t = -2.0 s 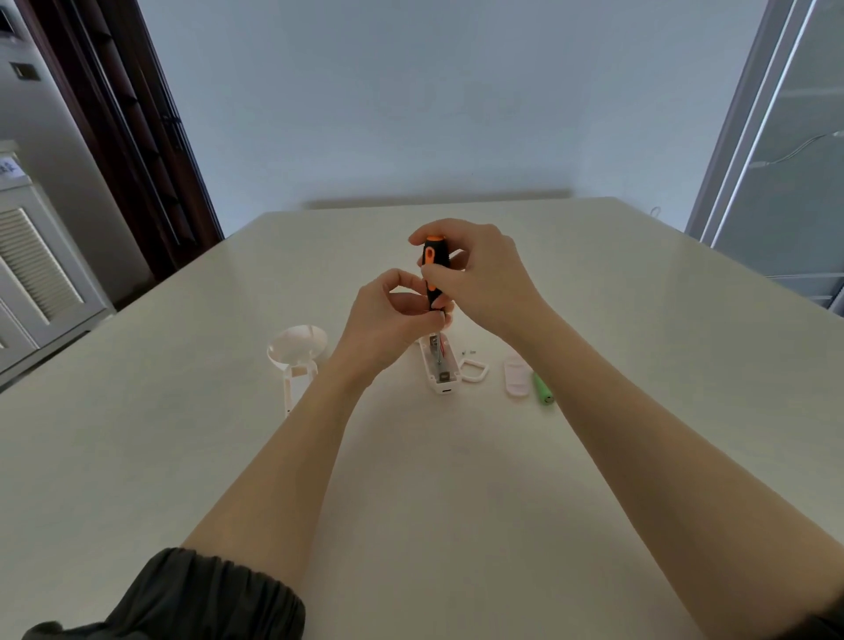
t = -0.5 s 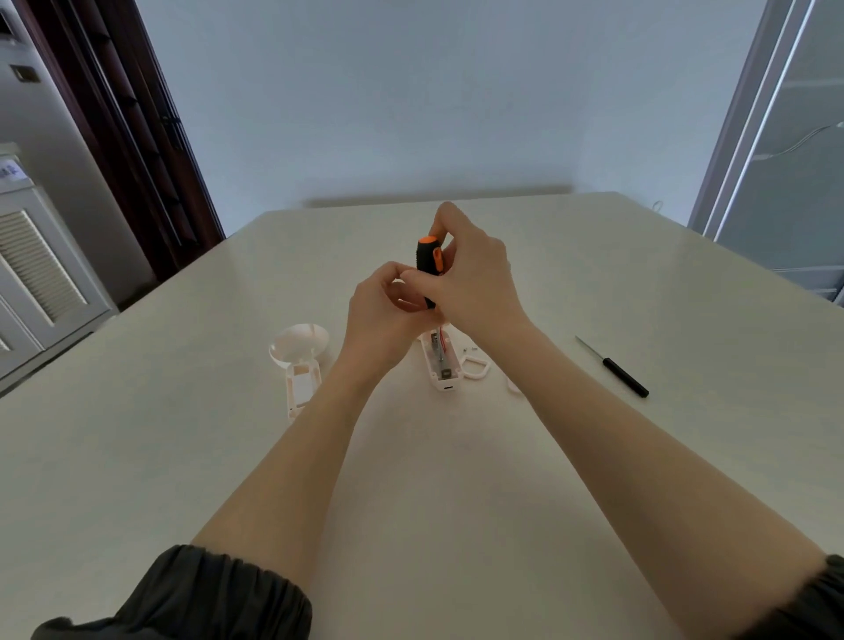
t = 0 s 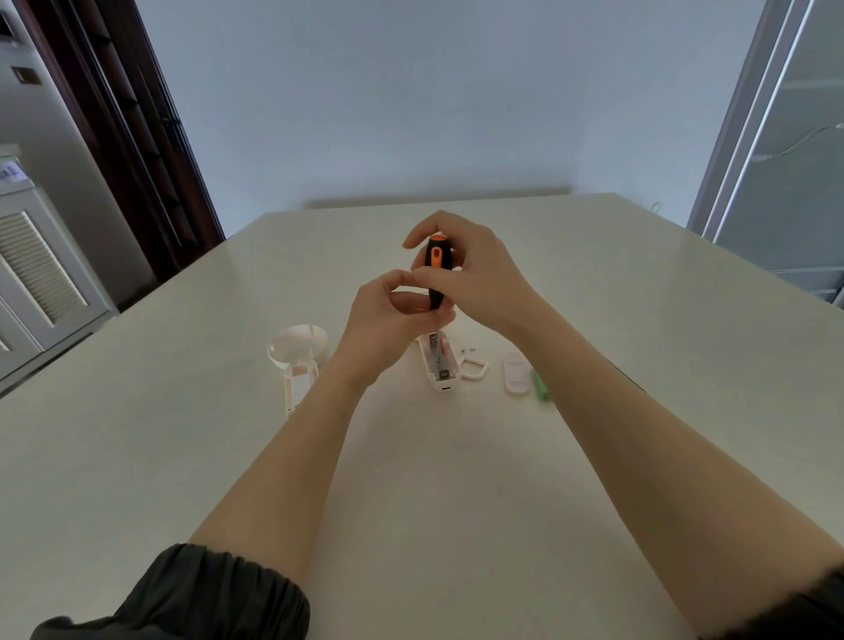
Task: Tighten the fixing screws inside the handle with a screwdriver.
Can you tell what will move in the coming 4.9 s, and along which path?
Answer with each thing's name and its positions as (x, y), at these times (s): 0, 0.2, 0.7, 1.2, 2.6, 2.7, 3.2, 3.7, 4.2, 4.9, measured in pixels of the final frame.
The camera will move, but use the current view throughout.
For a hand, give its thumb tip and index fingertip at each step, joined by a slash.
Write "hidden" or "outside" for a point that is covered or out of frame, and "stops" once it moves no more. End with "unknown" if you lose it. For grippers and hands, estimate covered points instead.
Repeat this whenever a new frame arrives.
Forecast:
right hand: (423, 274)/(407, 252) (432, 270)/(405, 258) (410, 265)/(429, 253) (416, 263)/(398, 249) (425, 270)/(417, 259) (418, 269)/(426, 258) (409, 269)/(426, 261) (422, 281)/(411, 263) (413, 274)/(447, 257) (425, 266)/(411, 247)

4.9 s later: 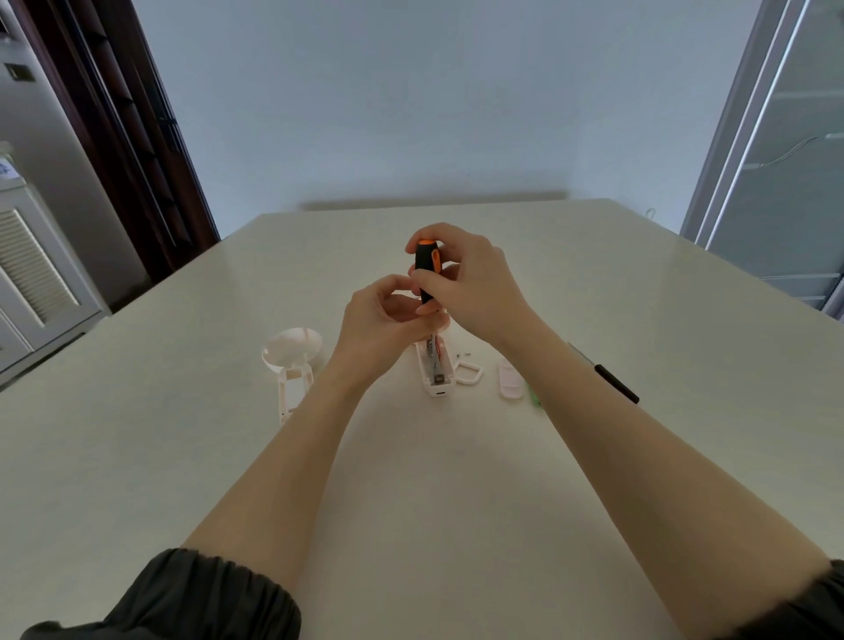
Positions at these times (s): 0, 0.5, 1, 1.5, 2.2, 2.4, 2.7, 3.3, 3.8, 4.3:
left hand: (445, 318)/(431, 292) (420, 335)/(427, 330) (426, 355)/(421, 351) stops
right hand: (421, 270)/(407, 251) (426, 269)/(415, 250) (426, 269)/(419, 248) (423, 269)/(427, 247) (429, 268)/(433, 248) (432, 264)/(435, 246) (430, 262)/(435, 243) (428, 263)/(431, 245) (415, 274)/(416, 254) (405, 275)/(418, 259)

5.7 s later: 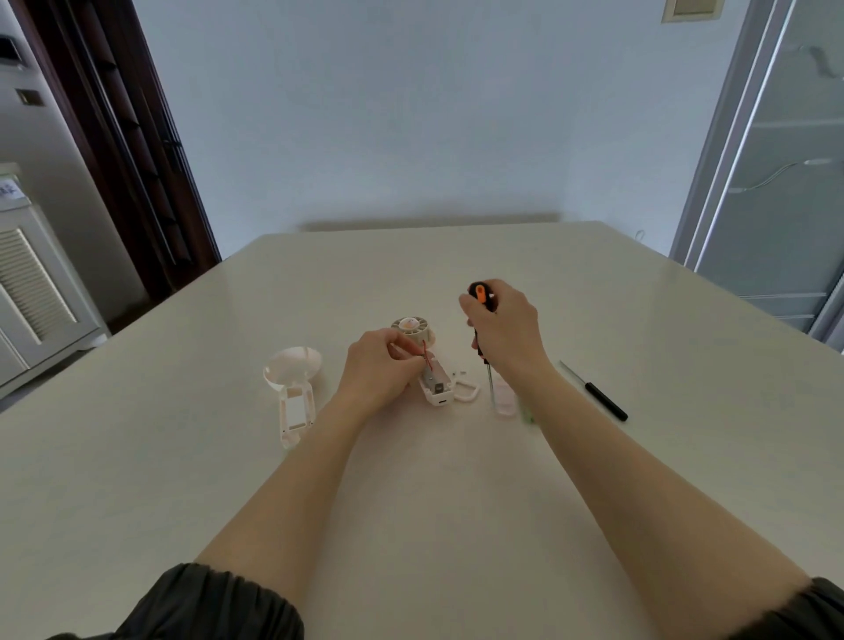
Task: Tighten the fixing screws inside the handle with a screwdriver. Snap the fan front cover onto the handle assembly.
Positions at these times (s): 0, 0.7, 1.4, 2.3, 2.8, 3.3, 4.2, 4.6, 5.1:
black and orange screwdriver: (485, 338) (489, 332) (510, 344) (525, 357) (534, 365) stops
pink fan front cover: (294, 391) (294, 391) (294, 391) (353, 341) (383, 315) (414, 307) (421, 340) stops
left hand: (415, 364)/(423, 356) (406, 347)/(399, 353) (361, 364)/(365, 350) (333, 346)/(365, 317) (368, 297)/(346, 285) (384, 302)/(368, 290) (367, 309)/(386, 322) (388, 328)/(406, 332) (381, 327)/(398, 330)
right hand: (466, 294)/(463, 294) (480, 337)/(482, 344) (519, 343)/(509, 336) (500, 328)/(500, 309) (408, 313)/(415, 317) (404, 335)/(415, 316) (426, 344)/(420, 332) (424, 353)/(421, 330) (420, 353)/(417, 327)

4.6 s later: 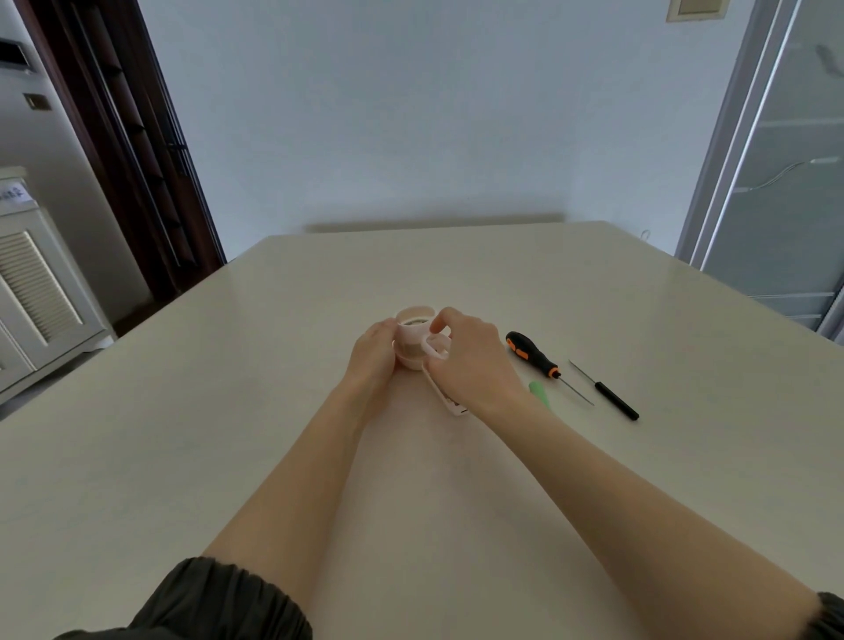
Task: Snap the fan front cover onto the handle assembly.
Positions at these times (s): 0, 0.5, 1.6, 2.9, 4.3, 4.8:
pink handheld fan body: (426, 366) (424, 368) (424, 373) (428, 371) (441, 374) (443, 372)
pink fan front cover: (430, 339) (427, 343) (421, 345) (431, 343) (440, 352) (440, 355)
left hand: (397, 327)/(414, 332) (390, 326)/(406, 330) (384, 324)/(394, 321) (432, 357)/(395, 314) (438, 343)/(434, 318) (431, 341)/(425, 315)
right hand: (433, 352)/(429, 329) (430, 352)/(426, 326) (417, 358)/(423, 331) (433, 345)/(435, 332) (435, 351)/(440, 340) (445, 359)/(452, 351)

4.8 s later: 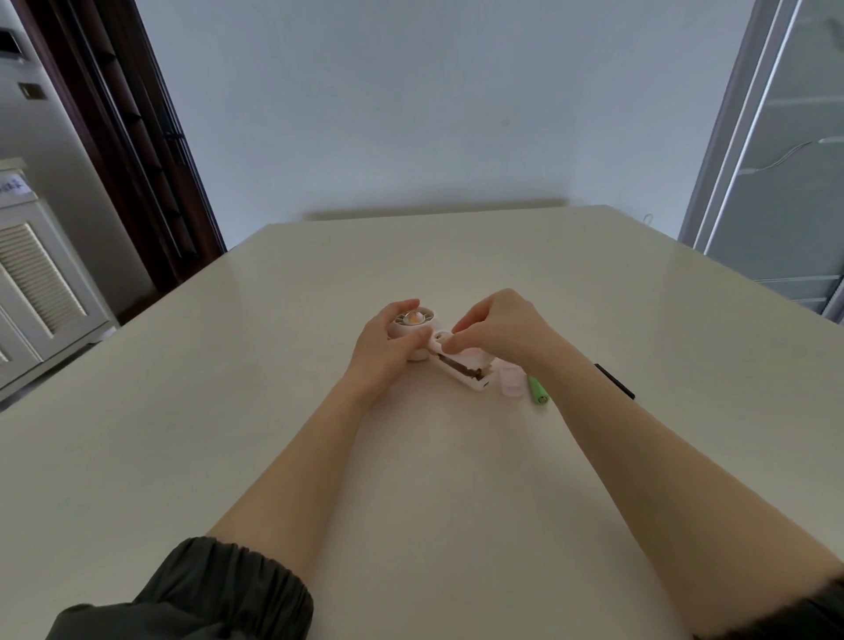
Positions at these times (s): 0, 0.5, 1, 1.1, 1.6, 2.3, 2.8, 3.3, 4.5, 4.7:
pink handheld fan body: (440, 355) (438, 356) (439, 360) (439, 359) (412, 325) (388, 330) (391, 331) (393, 333) (394, 326) (402, 329)
pink fan front cover: (438, 339) (436, 341) (438, 348) (439, 348) (416, 317) (391, 314) (394, 314) (393, 314) (398, 313) (406, 316)
left hand: (429, 326)/(423, 300) (425, 328)/(415, 299) (432, 327)/(407, 297) (434, 329)/(404, 299) (417, 299)/(416, 293) (388, 298)/(391, 296) (391, 297)/(399, 299) (394, 296)/(391, 295) (418, 309)/(414, 304) (422, 319)/(412, 303)
right hand: (442, 343)/(449, 335) (435, 343)/(453, 339) (433, 368)/(454, 365) (435, 378)/(452, 373) (414, 337)/(430, 340) (424, 333)/(404, 301) (419, 331)/(417, 303) (419, 334)/(407, 318) (514, 322)/(500, 323) (478, 366)/(482, 358)

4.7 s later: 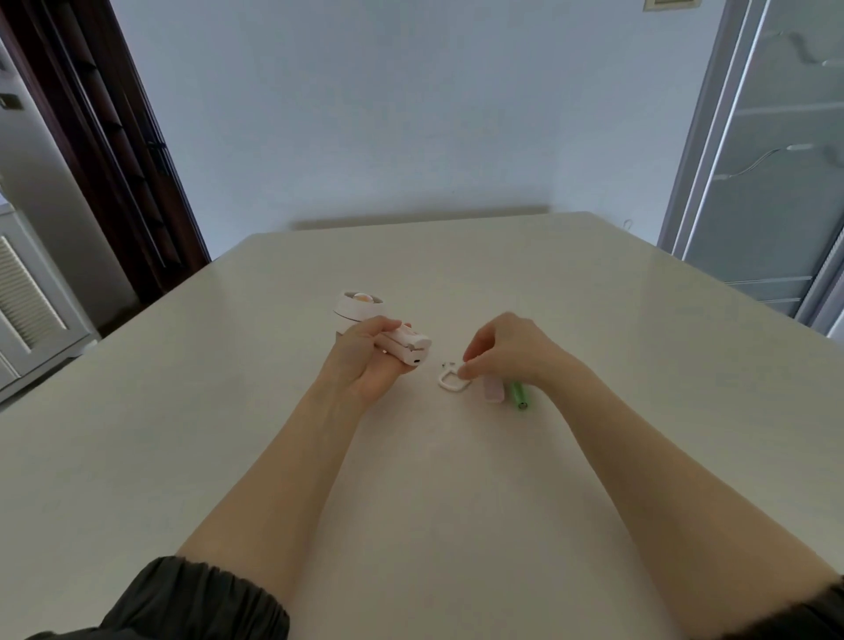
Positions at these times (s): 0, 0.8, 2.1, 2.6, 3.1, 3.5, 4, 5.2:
pink handheld fan body: (384, 339) (371, 331) (362, 333) (359, 332) (354, 327) (396, 311) (409, 344) (416, 375)
pink fan front cover: (388, 326) (372, 316) (359, 316) (361, 319) (354, 315) (400, 306) (408, 339) (404, 371)
small pink plastic hanging loop: (454, 380) hidden (400, 322) (392, 343) (391, 348) (422, 370) (424, 414) (429, 444)
left hand: (404, 328)/(394, 313) (400, 311)/(389, 308) (387, 300)/(387, 312) (380, 314)/(373, 307) (379, 319)/(360, 295) (408, 308)/(409, 283) (400, 284)/(417, 300) (401, 311)/(423, 336)
right hand: (460, 374)/(464, 365) (441, 360)/(454, 367) (408, 318)/(407, 329) (405, 339)/(404, 350) (397, 340)/(401, 349) (404, 332)/(403, 342) (408, 299)/(405, 330) (399, 313)/(407, 352)

